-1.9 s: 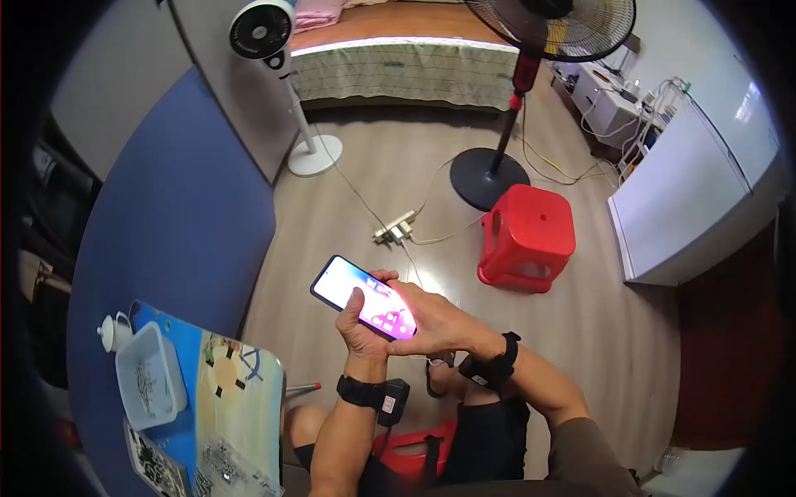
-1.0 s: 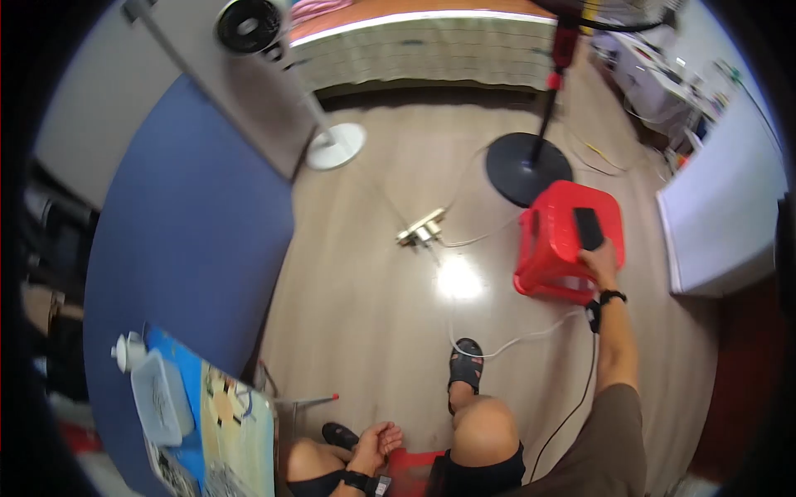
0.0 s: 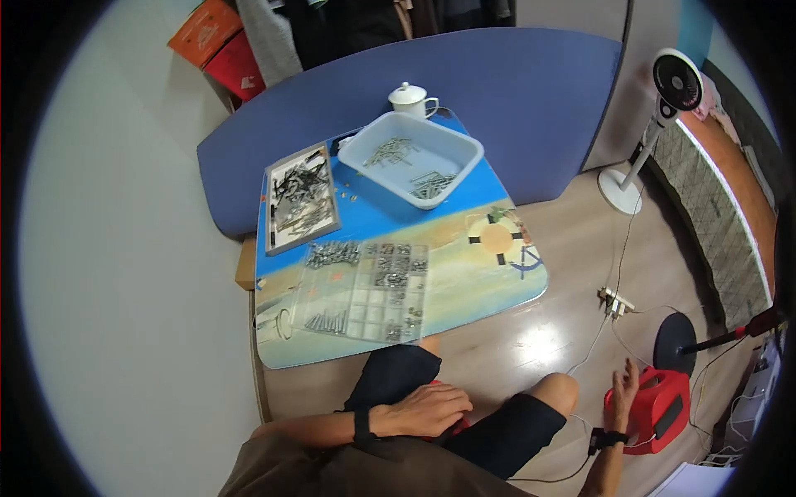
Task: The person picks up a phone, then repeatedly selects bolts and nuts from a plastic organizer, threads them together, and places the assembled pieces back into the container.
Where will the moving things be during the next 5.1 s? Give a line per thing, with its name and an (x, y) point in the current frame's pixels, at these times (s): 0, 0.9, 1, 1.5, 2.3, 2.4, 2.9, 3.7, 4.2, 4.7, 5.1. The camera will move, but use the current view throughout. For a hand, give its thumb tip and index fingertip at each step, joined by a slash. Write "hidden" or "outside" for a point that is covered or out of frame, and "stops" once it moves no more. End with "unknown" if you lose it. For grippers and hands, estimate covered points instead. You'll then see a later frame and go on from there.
silver bolt: hidden hidden hidden hidden (293, 261) (294, 271) (315, 295) (358, 341) stops
small silver nut: hidden hidden hidden hidden (293, 265) (294, 271) (316, 295) (360, 341) stops
left hand: (457, 417)/(467, 406) (296, 345)/(288, 328) (295, 345)/(287, 328) (292, 344)/(281, 324) (283, 340)/(268, 323) (283, 339)/(270, 323) (325, 342)/(332, 328) (350, 338)/(352, 341) (344, 334)/(353, 353) stops
right hand: (615, 376)/(627, 360) (319, 254)/(315, 239) (311, 253)/(307, 240) (317, 255)/(314, 247) (301, 265)/(297, 254) (295, 279)/(291, 266) (328, 352)/(309, 335) (357, 349)/(356, 335) (355, 348)/(355, 340) (353, 349)/(360, 340) (357, 347)/(363, 341)

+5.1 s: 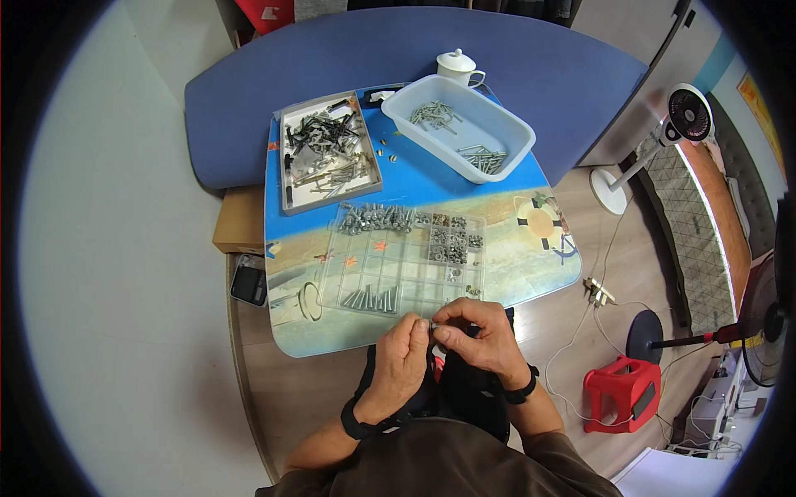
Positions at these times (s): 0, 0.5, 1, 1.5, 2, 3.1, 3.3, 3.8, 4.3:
silver bolt: (433, 326) (433, 323) (434, 317) (437, 311) (443, 304) (457, 268) (463, 263) (467, 253) (459, 256)
small silver nut: (434, 326) (435, 322) (436, 318) (441, 311) (446, 304) hidden hidden hidden (462, 257)
left hand: (424, 319)/(423, 339) (423, 316)/(423, 335) (426, 311)/(424, 323) (430, 308)/(427, 321) (435, 300)/(433, 313) (451, 265)/(447, 280) (459, 261)/(455, 276) (463, 248)/(458, 263) (453, 251)/(447, 267)
right hand: (438, 332)/(441, 325) (434, 331)/(441, 322) (435, 320)/(439, 313) (440, 315)/(443, 309) (445, 305)/(447, 301) (464, 267)/(464, 265) (468, 265)/(468, 264) (472, 256)/(473, 255) (465, 256)/(465, 254)

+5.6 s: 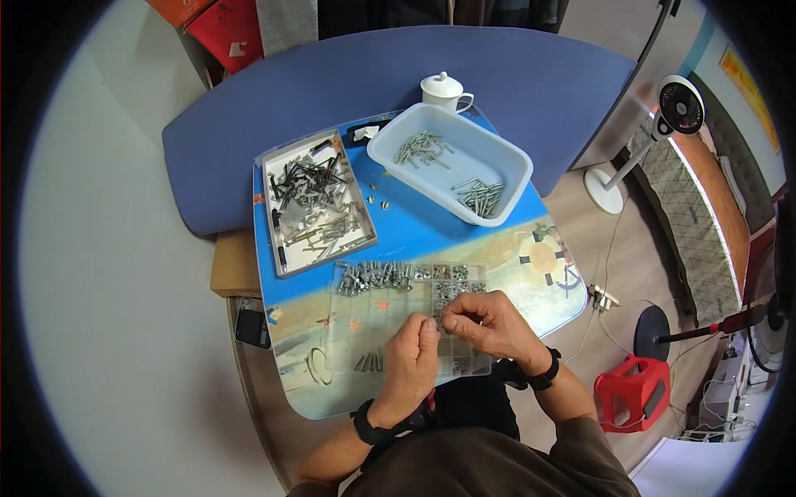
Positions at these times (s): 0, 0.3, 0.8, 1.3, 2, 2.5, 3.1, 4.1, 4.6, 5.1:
left hand: (433, 322)/(430, 331) (445, 320)/(441, 330) (444, 312)/(440, 322) (441, 309)/(438, 320) (434, 305)/(433, 318) (432, 304)/(428, 318) (431, 305)/(428, 318) stops

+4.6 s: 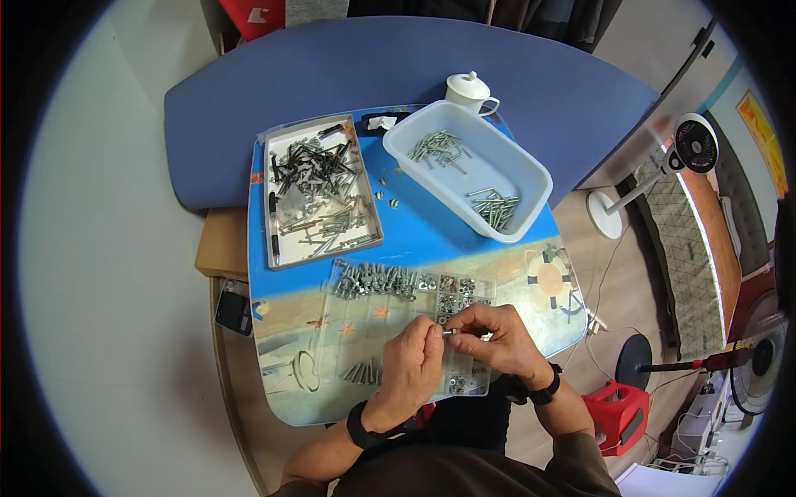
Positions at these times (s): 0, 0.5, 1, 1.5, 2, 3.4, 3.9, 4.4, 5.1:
silver bolt: (446, 332) (446, 333) (447, 334) (444, 333) (429, 329) (338, 349) hidden hidden hidden
left hand: (439, 328)/(433, 337) (436, 327)/(432, 343) (445, 331)/(436, 340) (436, 328)/(432, 351) (417, 320)/(423, 344) (340, 359)/(334, 353) (342, 378)/(338, 368) (343, 383)/(335, 371) (324, 372)/(320, 370)
right hand: (453, 342)/(451, 335) (464, 340)/(460, 337) (454, 344)/(454, 336) (467, 343)/(462, 338) (474, 292)/(479, 283) (438, 291)/(433, 278) (432, 286)/(425, 274) (425, 284)/(418, 273) (346, 265)/(346, 264)

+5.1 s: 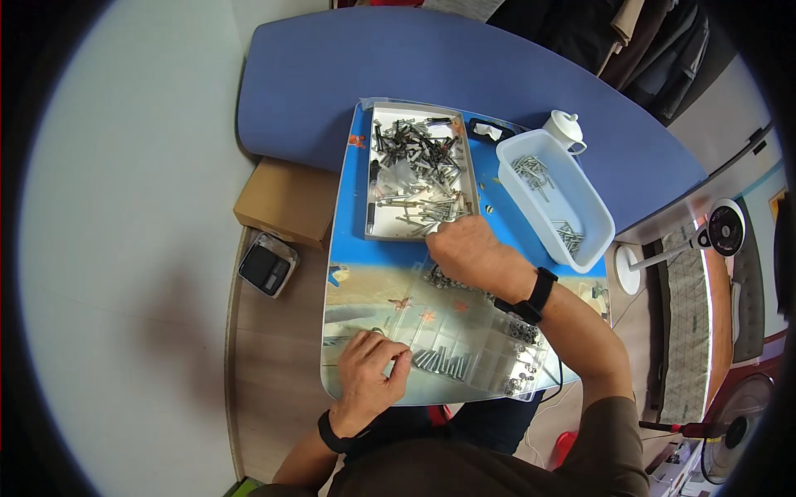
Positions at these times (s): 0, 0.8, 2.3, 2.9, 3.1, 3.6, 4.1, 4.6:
silver bolt: hidden hidden (447, 285) (488, 393) (497, 390) (518, 383) (527, 389) (533, 394)
small silver nut: hidden hidden (447, 285) (490, 392) (500, 389) (521, 381) (530, 386) (537, 392)
left hand: (406, 353)/(404, 351) (399, 348)/(397, 351) (398, 353)/(395, 346) (486, 399)/(479, 391) (491, 395)/(488, 388) (510, 388)/(507, 379) (520, 393)/(517, 387) (529, 400)/(522, 390)
right hand: (446, 253)/(445, 253) (439, 262)/(438, 260) (450, 284)/(450, 291) (500, 390)/(488, 386) (510, 390)/(500, 385) (535, 382)/(526, 374) (535, 393)/(531, 383) (546, 393)/(541, 379)

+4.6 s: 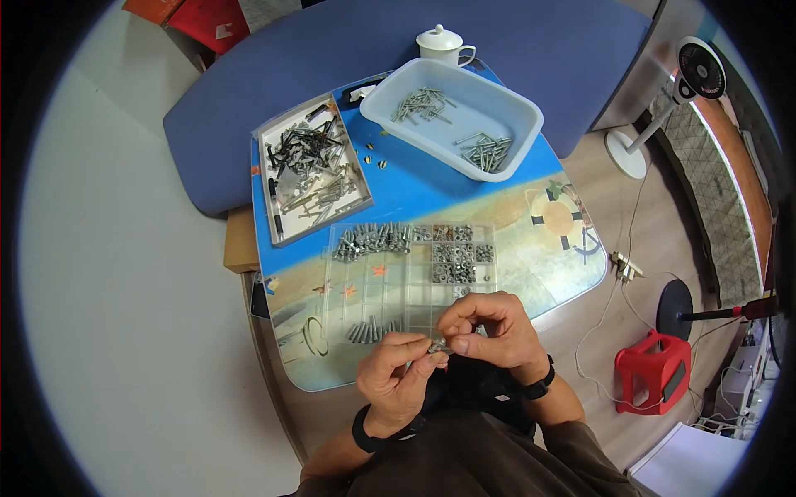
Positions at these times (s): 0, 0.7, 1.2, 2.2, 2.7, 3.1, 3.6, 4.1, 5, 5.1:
silver bolt: (438, 348) (440, 349) (439, 347) (444, 334) (433, 325) (433, 327) (451, 353) (449, 346) (363, 326) (342, 327)
left hand: (437, 355)/(424, 345) (441, 362)/(430, 348) (440, 361)/(428, 348) (430, 327)/(443, 338) (417, 325)/(435, 321) (423, 335)/(431, 322) (441, 353)/(444, 346) (442, 349)/(446, 347) (358, 336)/(357, 329) (344, 334)/(339, 327)
right hand: (449, 344)/(445, 329) (444, 352)/(438, 334) (450, 345)/(447, 325) (455, 338)/(449, 328) (466, 241)/(460, 230) (465, 248)/(459, 231) (455, 360)/(449, 344) (456, 352)/(452, 337) (448, 295)/(440, 281) (441, 264)/(433, 254)

